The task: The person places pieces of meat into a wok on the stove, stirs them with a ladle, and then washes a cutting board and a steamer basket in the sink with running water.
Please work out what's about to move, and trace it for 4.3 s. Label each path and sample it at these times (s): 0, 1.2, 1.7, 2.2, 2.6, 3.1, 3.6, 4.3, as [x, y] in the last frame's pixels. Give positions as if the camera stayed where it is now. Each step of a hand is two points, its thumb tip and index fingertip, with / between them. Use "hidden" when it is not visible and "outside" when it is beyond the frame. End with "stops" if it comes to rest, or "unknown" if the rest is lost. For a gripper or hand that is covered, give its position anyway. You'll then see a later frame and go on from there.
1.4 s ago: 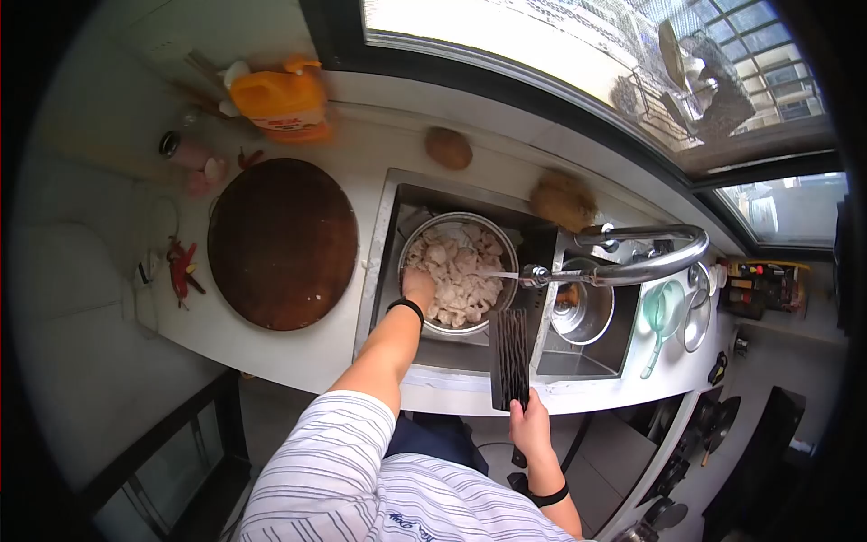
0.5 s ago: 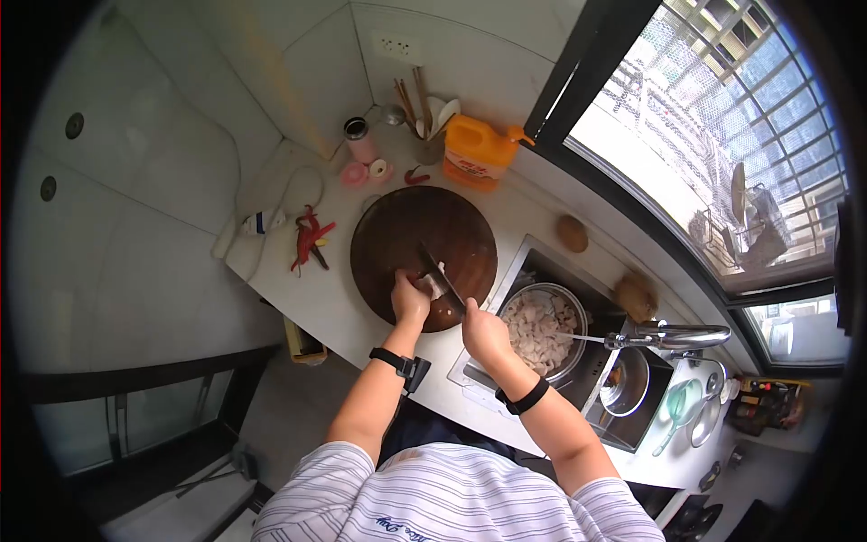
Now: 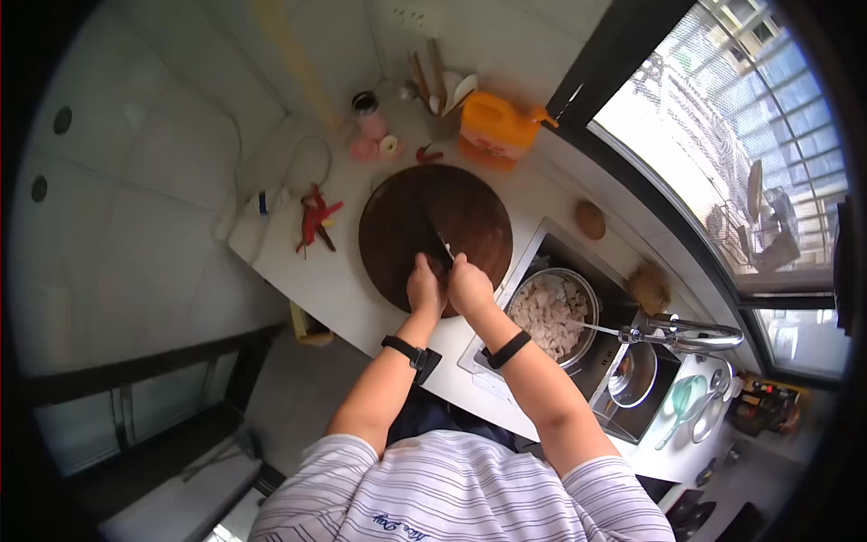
dark cleaver: [439, 233] [587, 448] [609, 420] [600, 403] [561, 340] [453, 271] [456, 277] [573, 424]
pale meat chunk: hidden hidden [580, 321] [573, 315] [510, 270] [451, 265] [442, 239] [551, 297]
left hand: [438, 270]/[429, 262] [542, 306]/[550, 295] [587, 318]/[585, 319] [574, 316]/[572, 310] [511, 273]/[497, 265] [436, 266]/[430, 266] [409, 265]/[405, 260] [551, 299]/[553, 282]
right hand: [458, 271]/[461, 268] [581, 472]/[582, 470] [605, 450]/[606, 446] [600, 434]/[604, 430] [568, 379]/[576, 372] [482, 313]/[484, 307] [479, 308]/[481, 303] [566, 457]/[571, 455]

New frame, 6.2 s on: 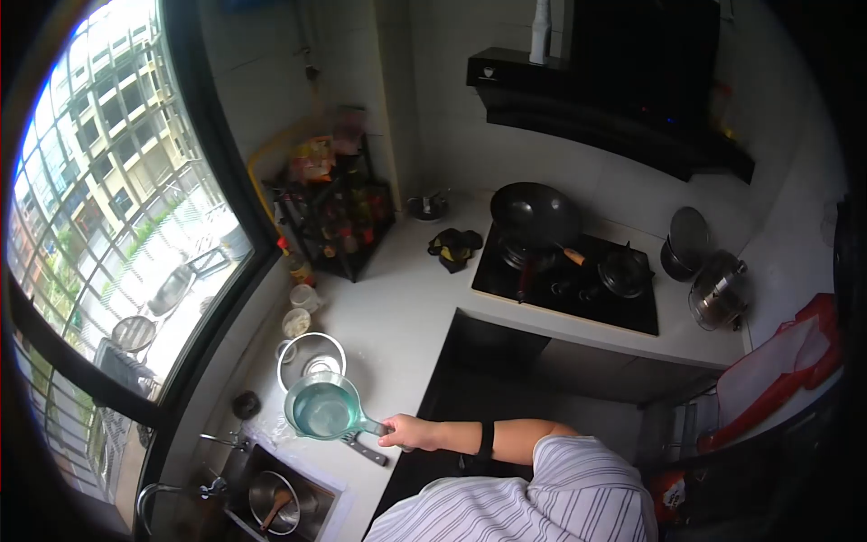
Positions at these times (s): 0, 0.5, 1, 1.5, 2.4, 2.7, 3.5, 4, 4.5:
green plastic water scoop: hidden [538, 202] [611, 183] [605, 185] [596, 194] [595, 199] [586, 196] [566, 189] [475, 274]

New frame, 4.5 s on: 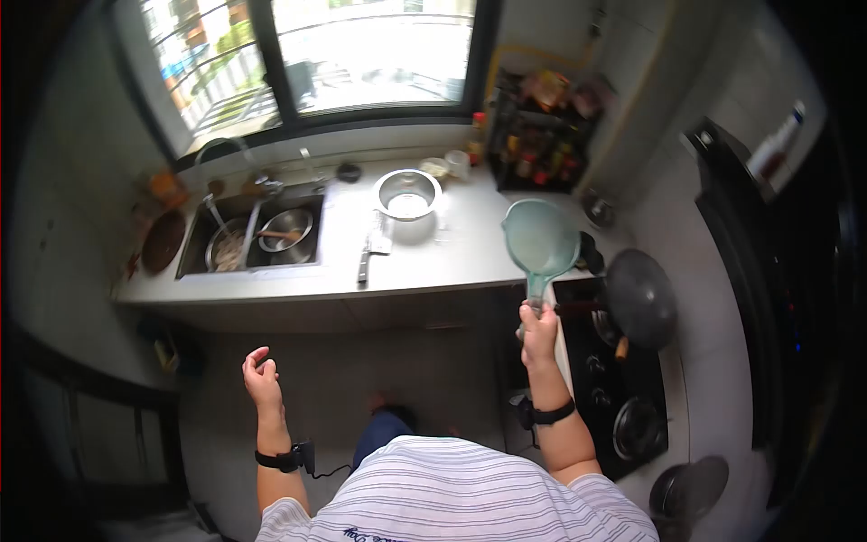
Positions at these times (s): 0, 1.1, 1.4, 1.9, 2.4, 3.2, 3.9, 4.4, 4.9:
steel steamer basket of meat: [228, 249] [228, 249] [226, 242] [250, 262] [239, 256] [237, 235] [243, 247] stops
green plastic water scoop: [540, 240] [444, 244] stops
left hand: [270, 361]/[265, 349] [175, 241]/[177, 237] [209, 230]/[211, 229] [222, 263]/[223, 267] [209, 257]/[213, 258] [202, 248]/[209, 242] [210, 235]/[216, 229] [214, 246]/[210, 248] [211, 236]/[213, 237]
right hand: [524, 306]/[527, 305] [240, 211]/[243, 210] [226, 214]/[223, 216] [249, 257]/[263, 254] [238, 249]/[248, 249] [237, 233]/[248, 229] [253, 242]/[259, 239] [282, 194]/[290, 188] [279, 200]/[287, 197]

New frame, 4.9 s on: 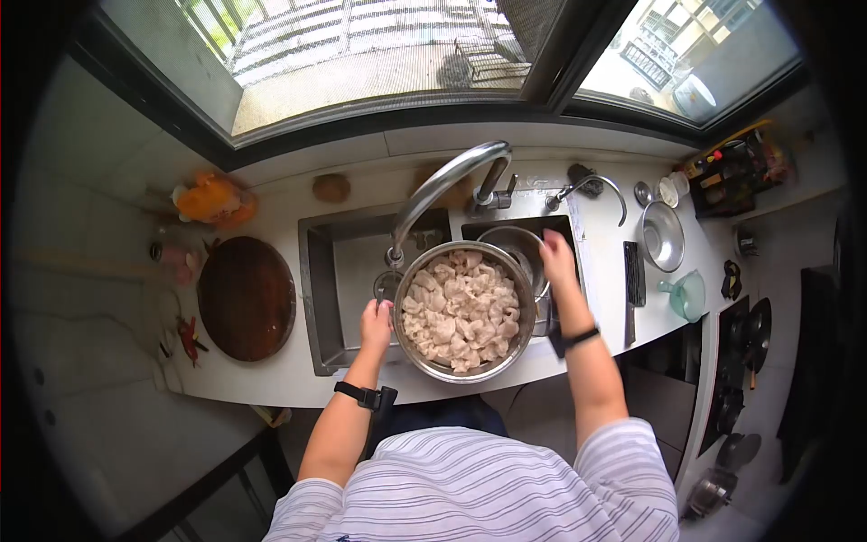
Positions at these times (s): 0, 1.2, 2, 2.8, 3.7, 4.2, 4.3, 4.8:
steel steamer basket of meat: [463, 312] [521, 295] [502, 304] [480, 318] [485, 329] stops
left hand: [385, 304]/[388, 305] [438, 314]/[447, 320] [416, 332]/[424, 338] [422, 365]/[417, 339] [454, 342]/[442, 327] [475, 319]/[470, 315] [474, 319]/[470, 315] [426, 343]/[411, 330]
right hand: [540, 246]/[545, 236] [592, 261]/[589, 276] [577, 257]/[576, 275] [519, 334]/[521, 328] [475, 319]/[478, 316] [480, 321]/[479, 313] [480, 318]/[480, 314] [470, 360]/[470, 357]

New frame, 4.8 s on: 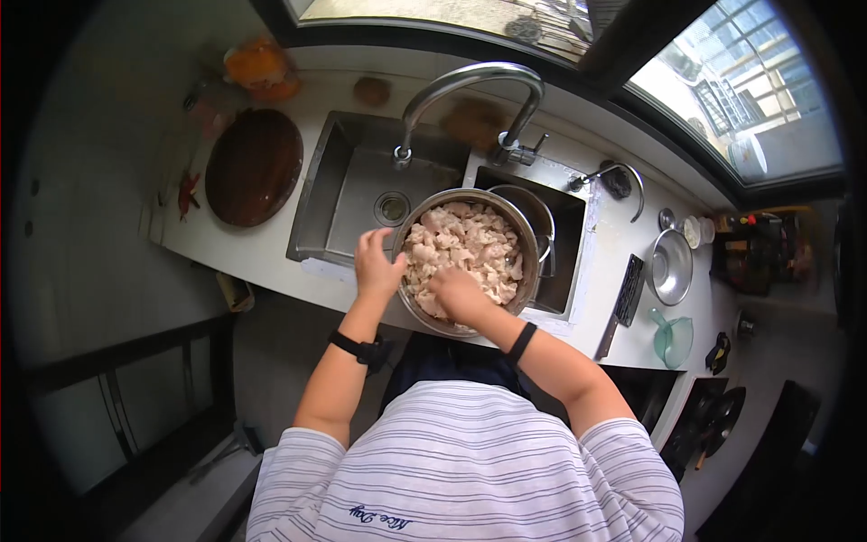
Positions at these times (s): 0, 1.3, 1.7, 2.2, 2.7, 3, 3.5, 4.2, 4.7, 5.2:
steel steamer basket of meat: [465, 262] [508, 324] [570, 338] [585, 338] [566, 315] [560, 302] [559, 281] [573, 286] [586, 294] [586, 294]
small handful of fatty meat pieces: hidden [703, 417] [714, 451] [711, 431] stops
left hand: [401, 253]/[391, 233] [520, 341]/[521, 339] [575, 366]/[573, 362] [571, 378]/[569, 375] [544, 362]/[543, 362] [540, 348]/[539, 351] [542, 328]/[540, 331] [561, 326]/[551, 314] [622, 335]/[629, 316] [636, 350]/[645, 332]
right hand: [438, 291]/[439, 289] [706, 425]/[709, 423] [716, 450]/[715, 450] [707, 461]/[709, 462] [679, 444]/[681, 441] [676, 441]/[680, 442] [711, 456]/[705, 452] [709, 454]/[704, 457] [714, 466]/[709, 466] [717, 474]/[712, 479]

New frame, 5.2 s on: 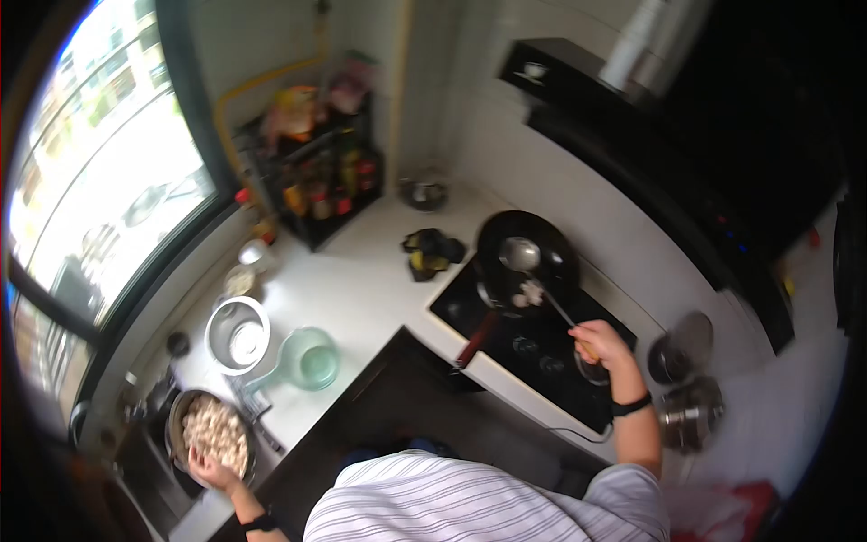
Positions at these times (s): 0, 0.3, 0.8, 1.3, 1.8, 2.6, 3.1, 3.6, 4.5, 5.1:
steel ladle with wooden handle: [549, 297] [514, 282] [219, 410] [160, 464] [155, 468] [150, 482] [153, 456] [176, 404] [566, 277] [527, 297]
curved chrome faucet: [80, 418] [80, 418] [80, 418] [80, 418] [80, 418] [89, 426] [92, 429] [97, 424] [120, 409] [120, 409]
left hand: [207, 456]/[191, 444] [186, 470]/[173, 462] [117, 452]/[118, 446] [114, 393]/[129, 400] [135, 384]/[136, 382] [114, 470]/[110, 462] [134, 474]/[132, 472] [142, 445]/[143, 444] [288, 419]/[293, 410] [323, 367]/[329, 360]
right hand: [574, 330]/[577, 341] [559, 325]/[556, 328] [236, 463]/[239, 460] [164, 476]/[169, 476] [160, 478]/[150, 471] [151, 484]/[154, 485] [164, 467]/[156, 459] [220, 469]/[206, 452] [573, 325]/[580, 311] [562, 347]/[558, 333]

